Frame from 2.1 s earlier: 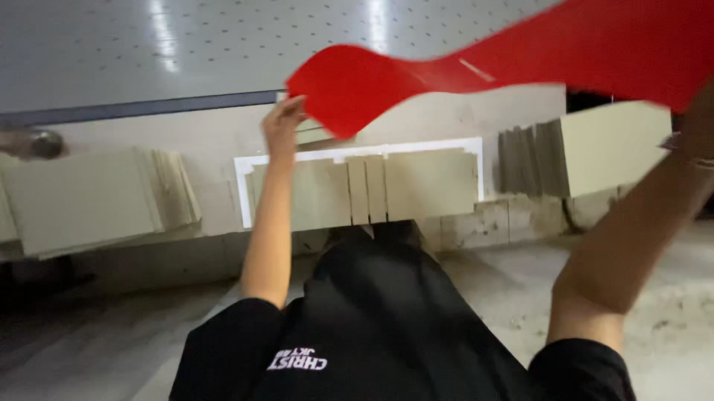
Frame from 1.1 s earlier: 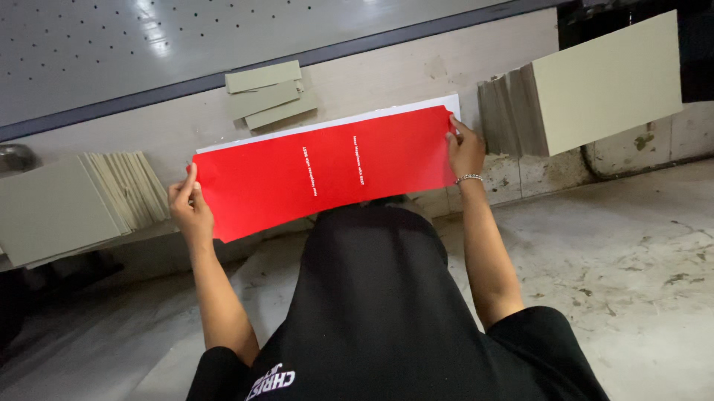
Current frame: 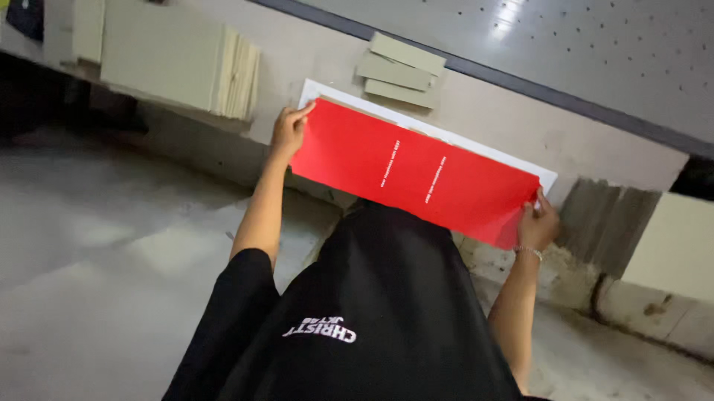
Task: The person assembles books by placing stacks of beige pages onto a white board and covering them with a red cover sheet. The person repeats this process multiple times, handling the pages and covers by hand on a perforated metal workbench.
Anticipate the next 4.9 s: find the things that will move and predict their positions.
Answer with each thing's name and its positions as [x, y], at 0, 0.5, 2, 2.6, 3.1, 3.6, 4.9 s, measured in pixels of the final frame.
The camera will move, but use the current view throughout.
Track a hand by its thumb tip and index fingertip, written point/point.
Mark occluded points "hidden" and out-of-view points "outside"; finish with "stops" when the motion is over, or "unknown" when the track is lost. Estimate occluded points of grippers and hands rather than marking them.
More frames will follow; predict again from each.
red cover sheet: [413, 172] [412, 169] [414, 169] [410, 165] [414, 165] [415, 165] [438, 80]
left hand: [311, 116]/[321, 100] [306, 123]/[321, 100] [327, 121]/[319, 92] [446, 181]/[461, 164] [351, 129]/[355, 105] [354, 131]/[358, 108] [294, 48]/[273, 37]
right hand: [527, 203]/[542, 185] [526, 200]/[542, 183] [381, 152]/[389, 123] [501, 176]/[533, 158] [438, 165]/[456, 146] [501, 184]/[535, 169] [580, 143]/[603, 137]

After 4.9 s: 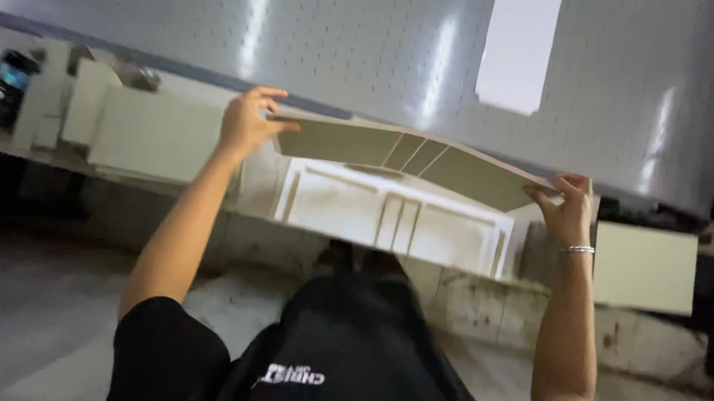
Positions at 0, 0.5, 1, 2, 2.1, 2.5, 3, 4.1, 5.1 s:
red cover sheet: [411, 154] outside outside outside outside outside outside hidden hidden
large beige board: hidden hidden hidden [666, 270] [666, 270] [673, 273] [687, 262] [461, 246] [464, 243]
left hand: [298, 131]/[280, 123] [280, 28]/outside [356, 219]/[355, 207] [410, 225]/[412, 217] [406, 224]/[409, 215] [396, 227]/[398, 219] [379, 226]/[381, 218] [306, 193]/[305, 184] [220, 198]/[192, 151]
right hand: [529, 195]/[544, 189] [461, 72]/[482, 67] [457, 245]/[455, 246] [644, 324]/[628, 280] [639, 317]/[632, 279] [660, 327]/[637, 277] [672, 293]/[654, 274] [429, 277]/[429, 262] [449, 281]/[434, 263]

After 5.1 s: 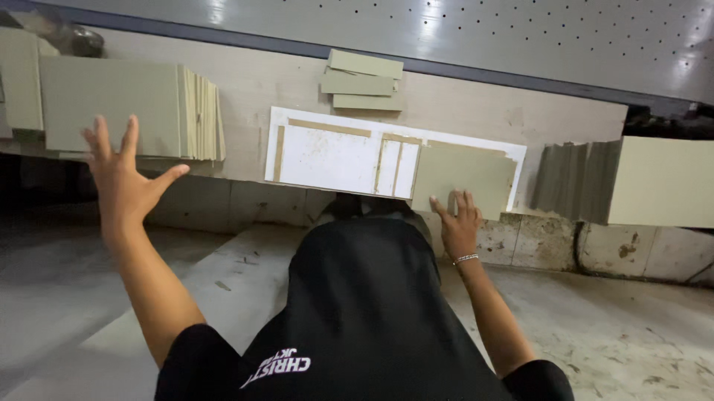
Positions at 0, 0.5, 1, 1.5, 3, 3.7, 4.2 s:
large beige board: [112, 106] [114, 118] [221, 112] [323, 161] stops
left hand: [183, 173]/[135, 124] [140, 172]/[130, 136] [267, 166]/[277, 155] [345, 200]/[362, 192] [344, 157]/[323, 132] [330, 130]/[326, 118] [333, 95]/[327, 71]
right hand: [451, 220]/[433, 205] [436, 227]/[433, 205] [431, 222]/[435, 203] [427, 217]/[430, 200] [440, 182]/[484, 150] [373, 90]/[376, 54] [379, 78]/[377, 64]

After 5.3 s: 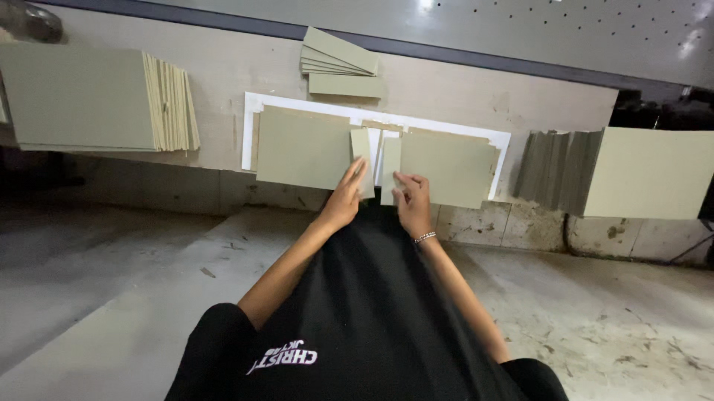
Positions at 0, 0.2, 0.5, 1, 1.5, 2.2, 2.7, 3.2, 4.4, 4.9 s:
red cover sheet: outside outside outside outside outside outside outside outside [596, 14] [592, 51]
left hand: [362, 193]/[371, 166] [370, 198]/[379, 170] [366, 198]/[380, 170] [364, 195]/[371, 175] [364, 197]/[374, 157] [374, 171]/[377, 148] [358, 148]/[357, 135] [279, 199]/[282, 192] [360, 66]/[358, 54] [440, 197]/[438, 124]
right hand: [397, 193]/[398, 175] [395, 192]/[396, 174] [390, 190]/[392, 171] [383, 183]/[384, 175] [378, 181]/[389, 145] [417, 169]/[446, 137] [396, 114]/[412, 83] outside outside outside

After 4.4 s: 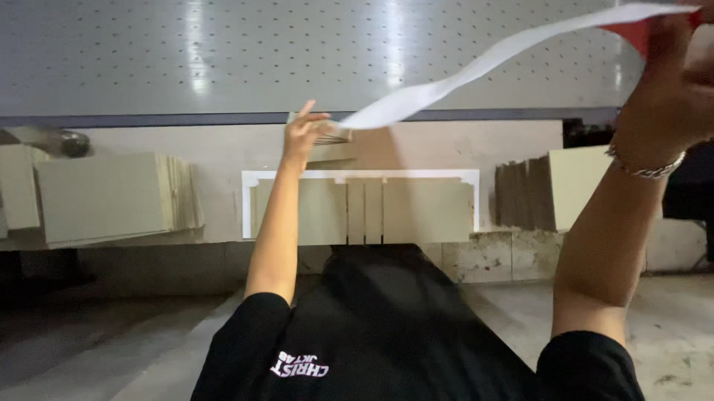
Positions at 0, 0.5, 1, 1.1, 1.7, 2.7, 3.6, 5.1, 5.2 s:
red cover sheet: [491, 58] [512, 84] [499, 74] [497, 90] [360, 205] [366, 210] [360, 211] stops
left hand: [333, 126]/[329, 117] [419, 222]/[406, 161] [428, 165]/[413, 135] [403, 157]/[368, 127] [246, 194]/[230, 193] [253, 199]/[256, 184] [255, 201]/[259, 182] [273, 191]/[250, 172] [273, 192]/[250, 174]
right hand: [676, 13]/[675, 40] outside unknown

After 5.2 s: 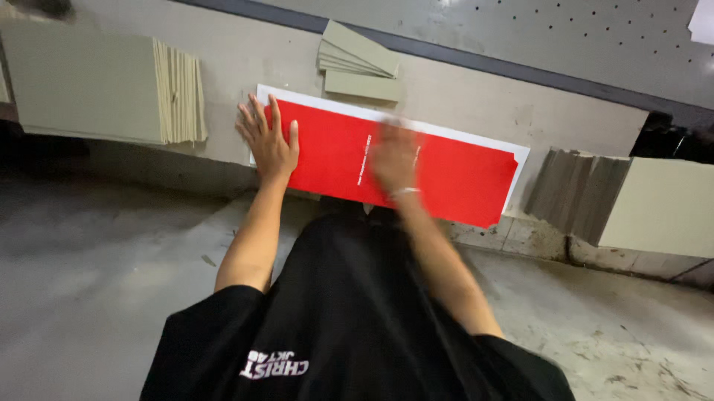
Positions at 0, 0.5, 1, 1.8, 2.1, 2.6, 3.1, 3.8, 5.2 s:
red cover sheet: [388, 165] [385, 164] [389, 165] [392, 171] [397, 166] [395, 175] [392, 176] [391, 175] [482, 78]
left hand: [297, 125]/[273, 98] [427, 190]/[434, 162] [320, 135]/[301, 103] [319, 137]/[303, 105] [321, 136]/[304, 105] [349, 171]/[342, 140] [387, 191]/[392, 165] [366, 205]/[392, 204] [292, 34]/[273, 19]
right hand: [368, 150]/[377, 121] [474, 160]/[508, 140] [340, 162]/[350, 153] [327, 173]/[329, 141] [453, 169]/[484, 146] [386, 191]/[397, 163] [395, 187]/[399, 161] [396, 212]/[380, 195] [667, 111]/[676, 112]

